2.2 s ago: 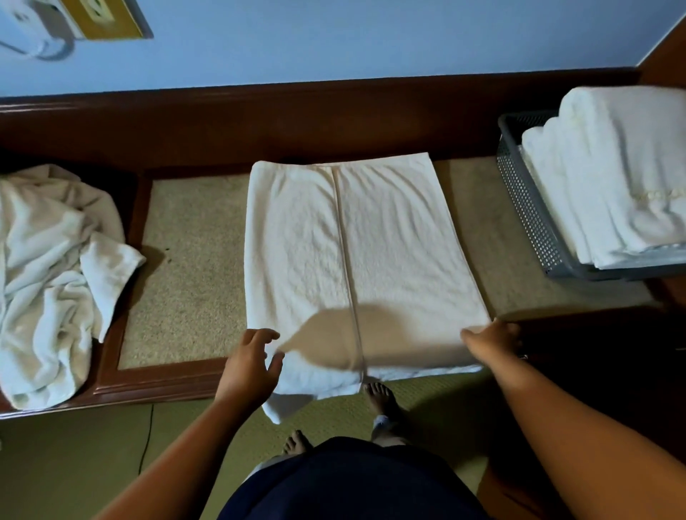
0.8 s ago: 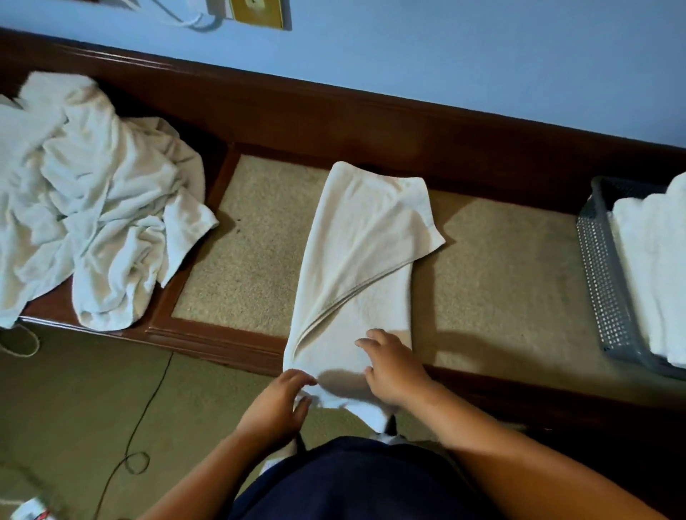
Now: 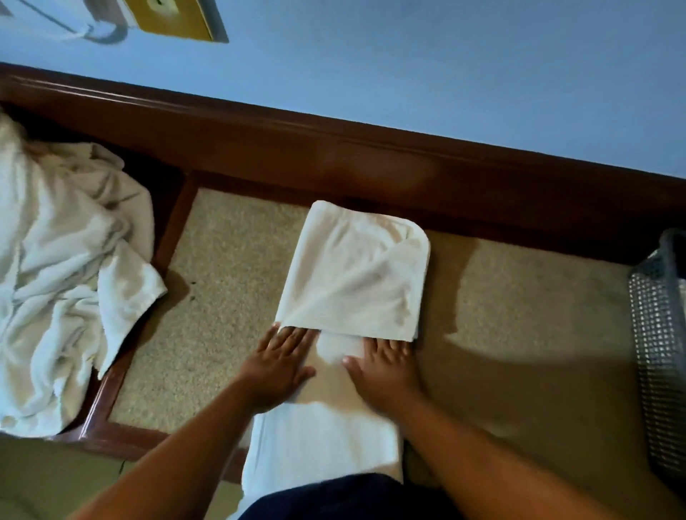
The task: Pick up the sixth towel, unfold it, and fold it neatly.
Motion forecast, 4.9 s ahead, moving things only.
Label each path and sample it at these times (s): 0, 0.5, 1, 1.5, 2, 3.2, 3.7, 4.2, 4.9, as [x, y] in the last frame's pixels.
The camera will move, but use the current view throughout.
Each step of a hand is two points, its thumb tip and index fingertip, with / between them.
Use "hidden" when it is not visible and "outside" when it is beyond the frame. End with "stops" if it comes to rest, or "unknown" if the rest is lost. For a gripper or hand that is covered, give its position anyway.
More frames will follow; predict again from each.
white hotel towel with gold lettering: [341, 354] [341, 327] [338, 364] [336, 379] [328, 430] outside outside outside [331, 493]
left hand: [315, 363]/[309, 333] [327, 228]/[317, 197] [295, 442]/[274, 389] [266, 517]/[249, 508] outside outside outside outside [257, 425]/[271, 421]
right hand: [345, 362]/[365, 353] [373, 235]/[395, 211] [362, 445]/[400, 389] outside outside outside outside outside [444, 449]/[447, 468]

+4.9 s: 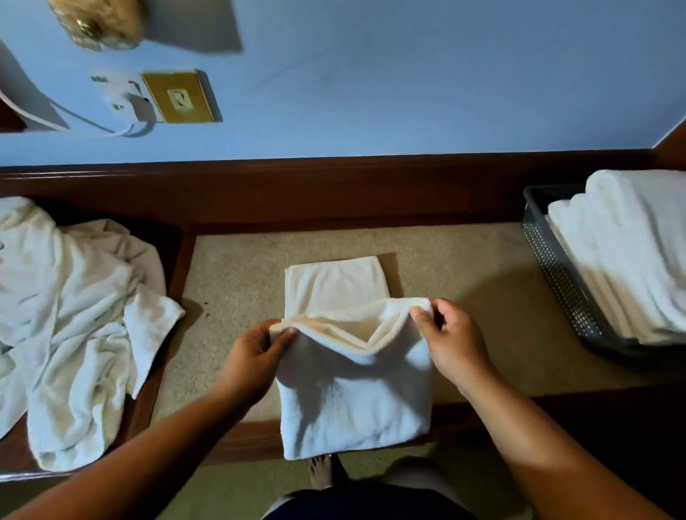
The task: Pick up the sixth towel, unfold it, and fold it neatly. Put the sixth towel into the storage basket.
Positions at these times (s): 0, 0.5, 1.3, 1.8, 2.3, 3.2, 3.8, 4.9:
white hotel towel with gold lettering: [352, 365] [344, 308] [338, 286] [318, 257] [317, 323] [619, 258] outside outside
left hand: [291, 330]/[299, 330] [285, 270]/[284, 275] [307, 248]/[300, 261] [269, 332]/[269, 310] [279, 382]/[262, 394] [513, 247]/[509, 250] outside [685, 185]/[665, 151]
right hand: [415, 310]/[421, 325] [382, 258]/[381, 258] [363, 250]/[367, 247] [393, 319]/[383, 299] [368, 368]/[390, 364] [594, 242]/[597, 248] outside outside

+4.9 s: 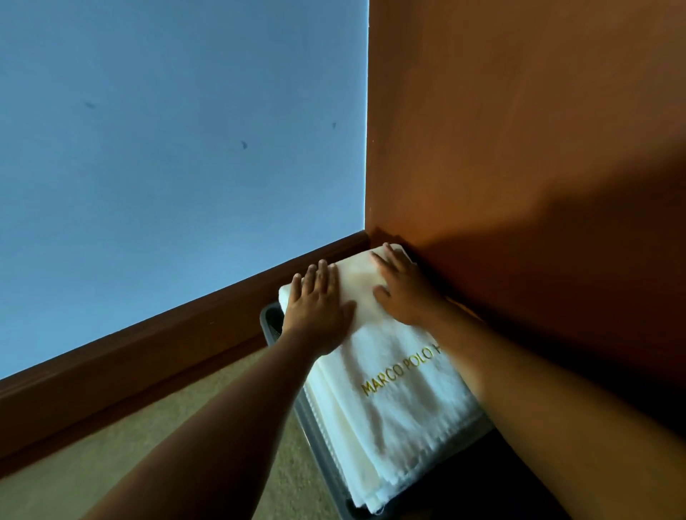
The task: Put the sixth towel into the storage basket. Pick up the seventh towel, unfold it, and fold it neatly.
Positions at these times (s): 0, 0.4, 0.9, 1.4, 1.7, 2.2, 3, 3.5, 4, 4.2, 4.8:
white hotel towel with gold lettering: [386, 354] [364, 338] [373, 348] [373, 345] [361, 359] [370, 364] stops
left hand: [352, 297]/[328, 262] [335, 281]/[312, 263] [353, 308]/[324, 275] [425, 451]/[352, 355] [368, 503]/[317, 392] outside unknown
right hand: [376, 286]/[375, 254] [352, 272]/[348, 254] [366, 280]/[373, 255] [404, 371]/[428, 319] [390, 405]/[432, 340] outside unknown

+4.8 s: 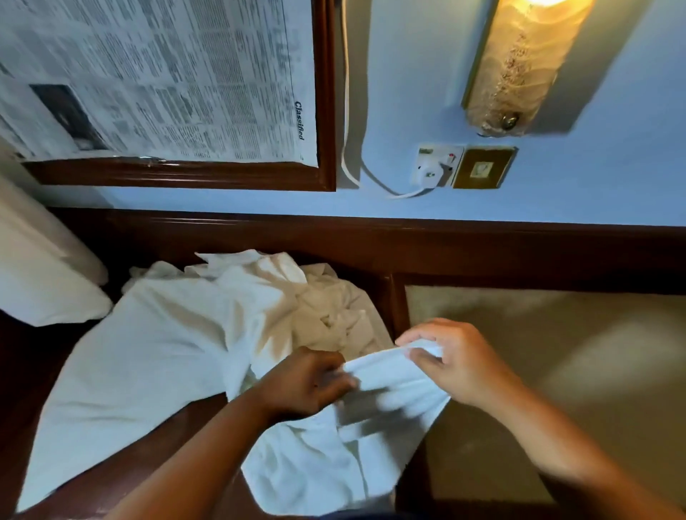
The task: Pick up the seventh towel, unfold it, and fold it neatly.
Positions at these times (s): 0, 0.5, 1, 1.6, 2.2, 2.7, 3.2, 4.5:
white hotel towel with gold lettering: [268, 375] [286, 456] outside outside outside outside outside outside
left hand: [356, 377]/[325, 387] [321, 498]/[314, 515] outside outside outside outside outside outside
right hand: [406, 349]/[398, 346] [458, 410]/[440, 408] [595, 439]/[562, 426] outside outside outside outside outside

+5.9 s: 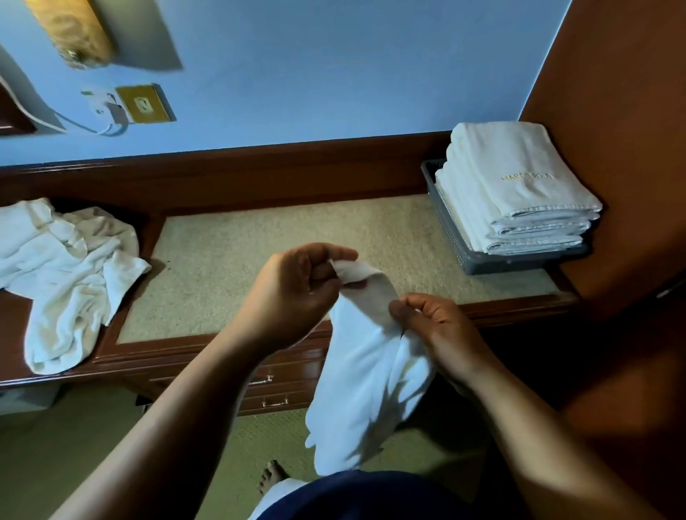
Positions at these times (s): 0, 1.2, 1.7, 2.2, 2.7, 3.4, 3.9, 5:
white hotel towel with gold lettering: [362, 370] [370, 367] [345, 375] [356, 383] [380, 377] [388, 378] [377, 381] [348, 373]
left hand: [339, 282]/[354, 260] [397, 301]/[341, 298] [330, 279]/[328, 247] [359, 275]/[344, 258] [377, 274]/[349, 270] [393, 294]/[393, 304] [389, 288]/[382, 315] [223, 431]/[220, 423]
right hand: [385, 304]/[392, 329] [407, 294]/[393, 271] [368, 297]/[370, 288] [379, 265]/[385, 258] [398, 270]/[398, 246] [414, 247]/[404, 235] [417, 276]/[434, 275] [507, 228]/[498, 224]

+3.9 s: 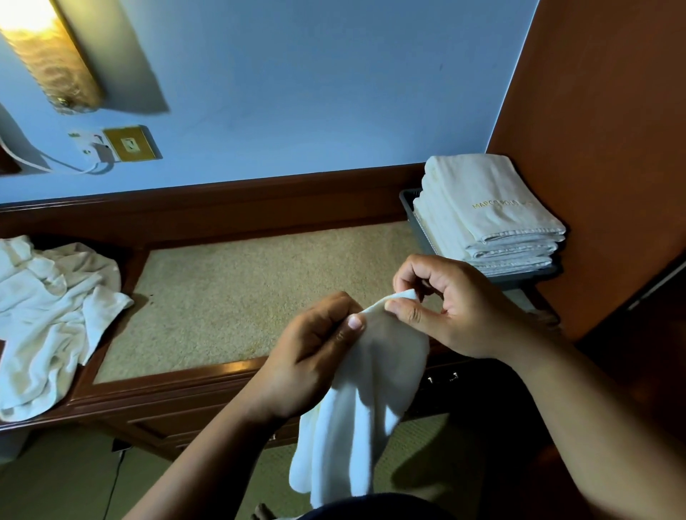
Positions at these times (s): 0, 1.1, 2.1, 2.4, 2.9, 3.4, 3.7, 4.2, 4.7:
white hotel towel with gold lettering: [354, 407] [332, 402] [308, 445] [313, 452] [314, 412] [305, 455] [297, 461] [313, 446] [367, 420]
left hand: [362, 316]/[357, 342] [205, 472]/[202, 463] [112, 440]/[117, 428] [120, 424]/[128, 407] [142, 406]/[147, 403] [214, 389]/[219, 392] [304, 383]/[322, 373] [313, 344]/[334, 335] [336, 373]/[329, 389]
right hand: [388, 302]/[404, 301] [475, 252]/[466, 249] [476, 400]/[464, 404] [482, 388]/[470, 387] [478, 396]/[465, 393] [431, 389]/[424, 387] [325, 459]/[332, 434] [337, 383]/[322, 361] [392, 361]/[386, 361]

